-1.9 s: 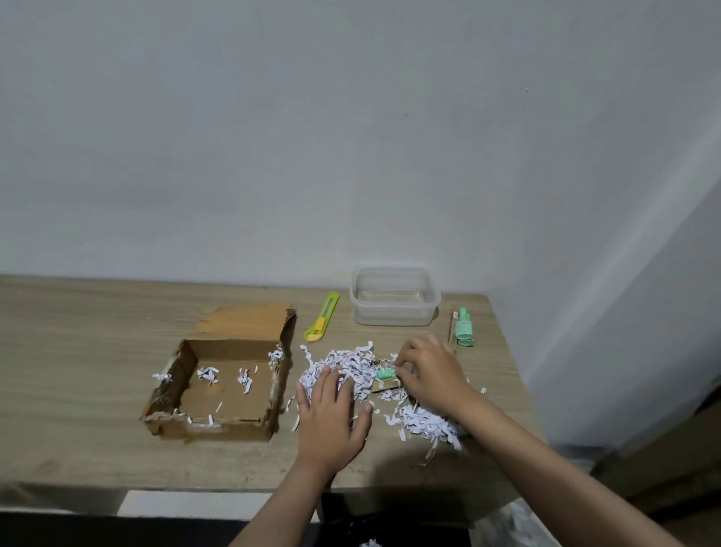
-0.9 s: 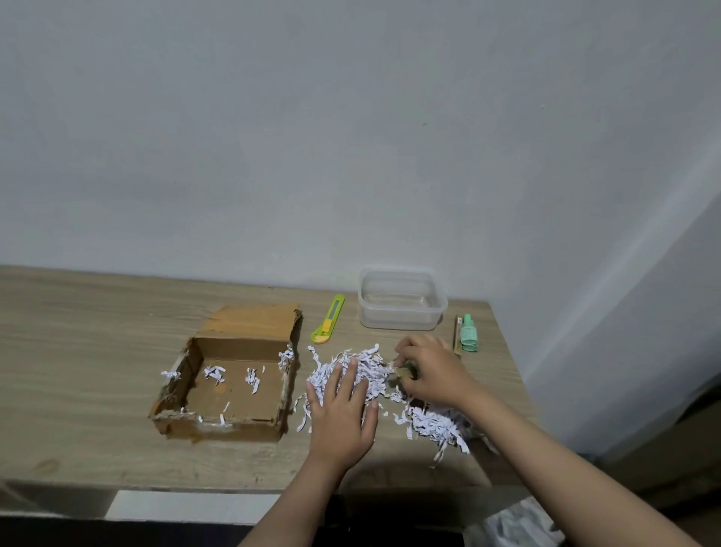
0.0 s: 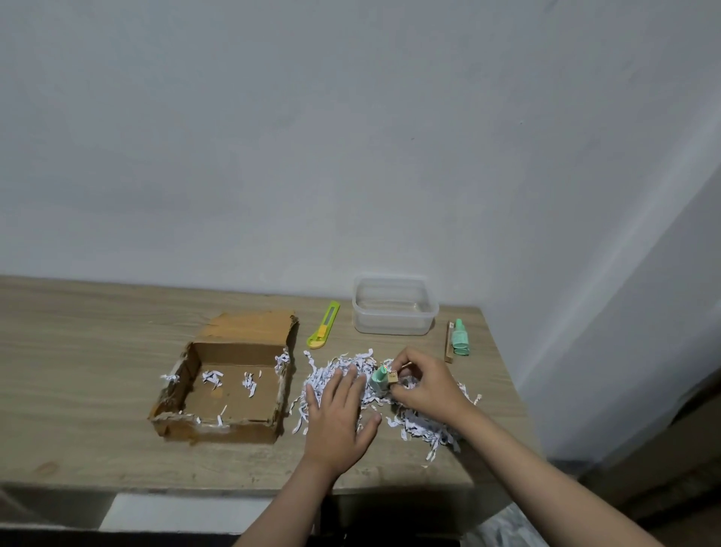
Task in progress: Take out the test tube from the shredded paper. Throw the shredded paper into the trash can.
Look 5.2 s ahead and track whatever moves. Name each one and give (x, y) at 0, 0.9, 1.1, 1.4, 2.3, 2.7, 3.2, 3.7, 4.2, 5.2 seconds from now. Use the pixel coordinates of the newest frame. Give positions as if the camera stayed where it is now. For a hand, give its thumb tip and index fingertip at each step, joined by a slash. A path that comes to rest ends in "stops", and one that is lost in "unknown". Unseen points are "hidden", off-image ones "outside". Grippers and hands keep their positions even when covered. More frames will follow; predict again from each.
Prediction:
slim green test tube with wooden clip: (384, 377) (375, 395) (374, 394) (376, 397) (445, 341) (489, 328) (480, 344) stops
pile of white shredded paper: (381, 398) (381, 398) (381, 398) (381, 398) (381, 398) (381, 398) (381, 398) (392, 390) (392, 389) outside
left hand: (379, 414)/(365, 378) (371, 407)/(366, 383) (372, 407)/(366, 383) (372, 408)/(366, 384) (371, 415)/(346, 372) (370, 411)/(348, 371) (372, 410)/(353, 365) (368, 377)/(352, 353) (382, 374)/(389, 356) outside/(435, 527)
right hand: (391, 387)/(394, 375) (391, 404)/(397, 395) (376, 409)/(373, 399) (399, 405)/(391, 396) (454, 360)/(464, 356) (491, 344)/(499, 346) (478, 360)/(486, 359) (425, 381)/(433, 361) (402, 372)/(400, 355) (460, 546)/(453, 521)

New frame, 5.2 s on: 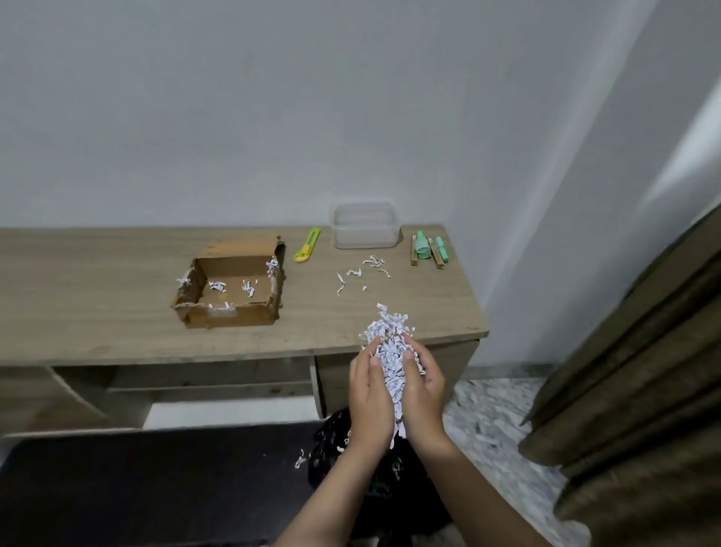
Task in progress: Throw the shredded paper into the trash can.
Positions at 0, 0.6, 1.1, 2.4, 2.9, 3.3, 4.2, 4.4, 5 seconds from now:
pile of white shredded paper: (392, 361) (380, 429) (375, 452) (369, 446) stops
small bunch of white paper scraps: (363, 271) (363, 271) (363, 271) (363, 271) (339, 282) (349, 303) (384, 383) hidden hidden
left hand: (375, 357)/(385, 337) (369, 420)/(377, 415) (359, 418)/(352, 410) (329, 309)/(319, 295) (329, 309)/(319, 293) (330, 307)/(319, 293) (328, 312)/(318, 296) stops
right hand: (405, 353)/(400, 337) (391, 423)/(384, 420) (381, 410)/(381, 412) (358, 286)/(378, 262) (329, 291)/(328, 274) (357, 302)/(346, 299) (382, 380)/(378, 382) (390, 386)/(383, 386) (375, 310)/(380, 301)

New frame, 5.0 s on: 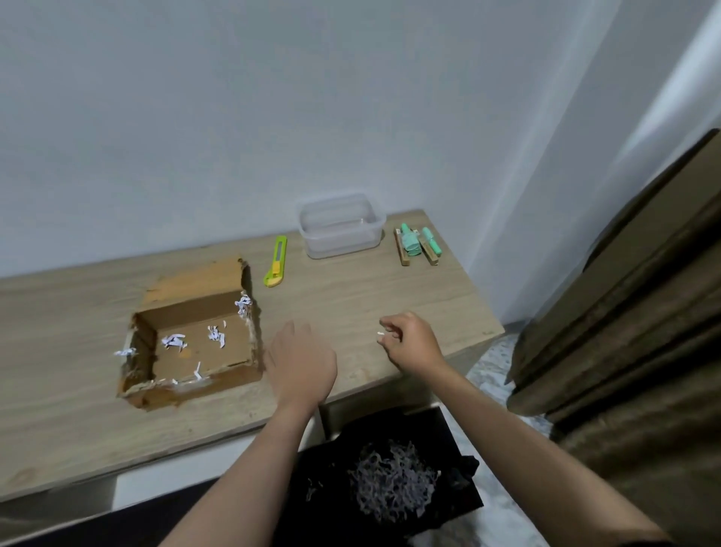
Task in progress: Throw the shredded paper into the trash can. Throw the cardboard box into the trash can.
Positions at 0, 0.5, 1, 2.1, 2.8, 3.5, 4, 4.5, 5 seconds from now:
brown cardboard box: (194, 344) (194, 344) (194, 344) (191, 346) (193, 340) (194, 345) (194, 370) (352, 450) (451, 542)
single tiny white paper scrap: (381, 334) (388, 334) (419, 412) hidden hidden hidden hidden hidden hidden
left hand: (325, 350)/(306, 332) (326, 349)/(307, 331) (327, 347)/(308, 328) (170, 388)/(112, 335) (175, 379)/(131, 322) (182, 380)/(134, 333) (187, 411)/(149, 347) (351, 500)/(304, 406) outside/(387, 484)
right hand: (380, 334)/(382, 320) (393, 334)/(392, 338) (423, 409)/(414, 407) (247, 289)/(253, 279) (238, 273)/(223, 275) (226, 306)/(239, 291) (244, 349)/(262, 311) (396, 425)/(415, 374) (475, 501)/(492, 450)

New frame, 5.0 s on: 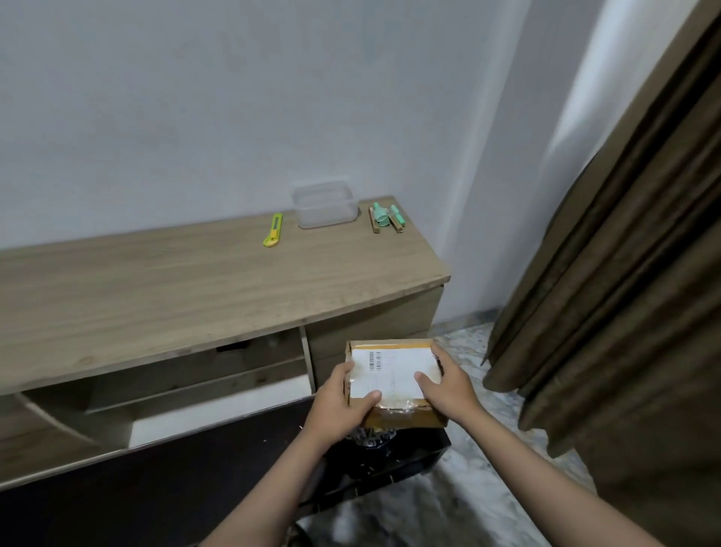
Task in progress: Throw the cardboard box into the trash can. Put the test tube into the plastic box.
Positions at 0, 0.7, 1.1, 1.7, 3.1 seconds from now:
slim green test tube with wooden clip: (397, 217) (397, 217) (397, 217) (397, 217) (320, 193)
thick green-wrapped test tube with wooden clip: (380, 215) (380, 215) (380, 215) (380, 215) (323, 178)
brown cardboard box: (394, 382) (376, 376) (364, 365) hidden hidden
left hand: (380, 393)/(354, 363) (366, 366)/(351, 348) (360, 304)/(356, 290) (338, 254)/(322, 247) (342, 259)/(324, 251)
right hand: (417, 372)/(432, 344) (393, 351)/(399, 331) (389, 291)/(386, 278) (385, 228)/(384, 216) (322, 193)/(308, 178)

